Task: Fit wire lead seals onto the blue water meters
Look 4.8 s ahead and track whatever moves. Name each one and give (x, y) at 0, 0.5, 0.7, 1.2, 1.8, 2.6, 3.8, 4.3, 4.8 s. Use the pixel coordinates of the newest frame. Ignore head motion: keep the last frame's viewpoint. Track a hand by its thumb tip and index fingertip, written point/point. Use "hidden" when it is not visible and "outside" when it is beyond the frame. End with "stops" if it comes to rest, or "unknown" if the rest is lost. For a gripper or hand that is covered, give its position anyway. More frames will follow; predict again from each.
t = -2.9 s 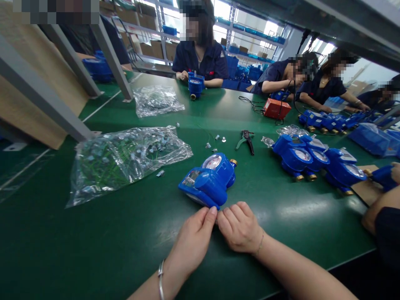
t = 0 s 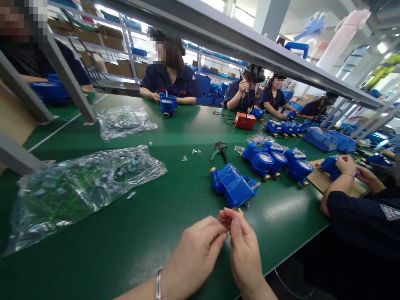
small pale blue seal with green wire: (227, 227) (268, 210) (269, 203) (266, 196) (262, 193) (259, 195) (250, 212) (244, 216) (244, 217)
left hand: (225, 233)/(229, 239) (233, 220)/(235, 214) (229, 204)/(231, 201) (229, 206)/(232, 204) (229, 207)/(232, 203) (229, 207)/(232, 203) (230, 214)/(229, 229) (234, 220)/(234, 225) (232, 221)/(231, 227)
right hand: (235, 222)/(225, 216) (275, 213)/(271, 214) (272, 204)/(270, 208) (268, 195)/(267, 199) (264, 194)/(264, 197) (261, 196)/(262, 200) (256, 216)/(254, 206) (250, 219)/(248, 212) (249, 221)/(249, 215)

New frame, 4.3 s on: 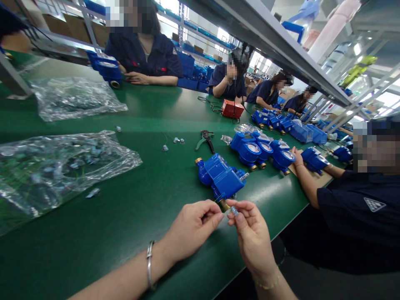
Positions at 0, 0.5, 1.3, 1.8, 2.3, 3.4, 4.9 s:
small pale blue seal with green wire: (233, 211) (233, 212) (229, 212) (230, 212) (228, 213) (222, 214) (221, 215)
right hand: (239, 214)/(237, 207) (238, 216)/(237, 209) (234, 216)/(237, 202) (234, 219)/(234, 205) (232, 219)/(235, 203) (225, 223)/(219, 216) (223, 219)/(220, 228)

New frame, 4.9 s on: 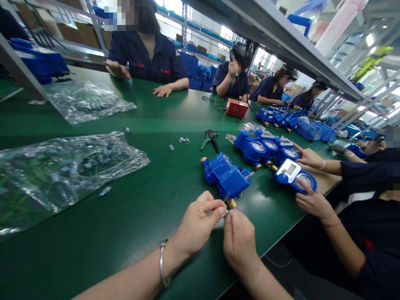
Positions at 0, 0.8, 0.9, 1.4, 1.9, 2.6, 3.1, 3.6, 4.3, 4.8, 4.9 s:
blue water meter: (226, 176) (226, 176) (226, 176) (204, 184) (189, 205) stops
small pale blue seal with green wire: (226, 213) (223, 219) (223, 217) (235, 229) (225, 228) (221, 227) (220, 231) (222, 224) (223, 220) stops
left hand: (225, 208)/(229, 214) (224, 206)/(217, 230) (225, 207)/(216, 229) (237, 219)/(227, 236) (227, 213)/(219, 235) (224, 215)/(219, 231) (224, 217)/(220, 233) (225, 212)/(222, 228) (225, 208)/(219, 225) unknown
right hand: (228, 217)/(225, 225) (229, 222)/(222, 221) (230, 219)/(227, 212) (228, 186)/(229, 166) (232, 233)/(224, 227) (225, 228)/(221, 230) (225, 230)/(222, 234) (226, 222)/(222, 232) (225, 223)/(224, 229) unknown

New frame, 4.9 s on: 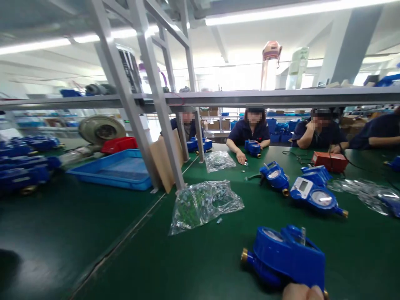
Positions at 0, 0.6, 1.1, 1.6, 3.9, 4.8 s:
blue water meter: (288, 258) (288, 258) (288, 258) (297, 237) hidden hidden
blue water meter: (314, 197) (314, 197) (314, 197) (314, 197) (314, 197) (304, 187)
small pale blue seal with green wire: (329, 288) (326, 284) (324, 273) (322, 272) hidden hidden

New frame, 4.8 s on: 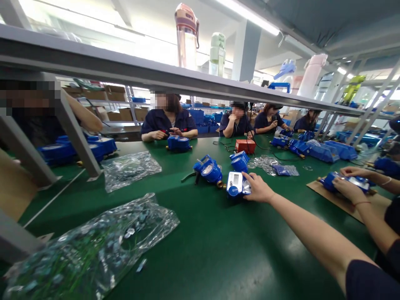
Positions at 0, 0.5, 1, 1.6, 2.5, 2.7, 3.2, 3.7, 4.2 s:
blue water meter: (238, 185) (243, 287) (261, 283) (259, 270) (267, 280) (255, 282) (251, 285) stops
right hand: (246, 197)/(243, 173) (270, 273)/(239, 242) unknown

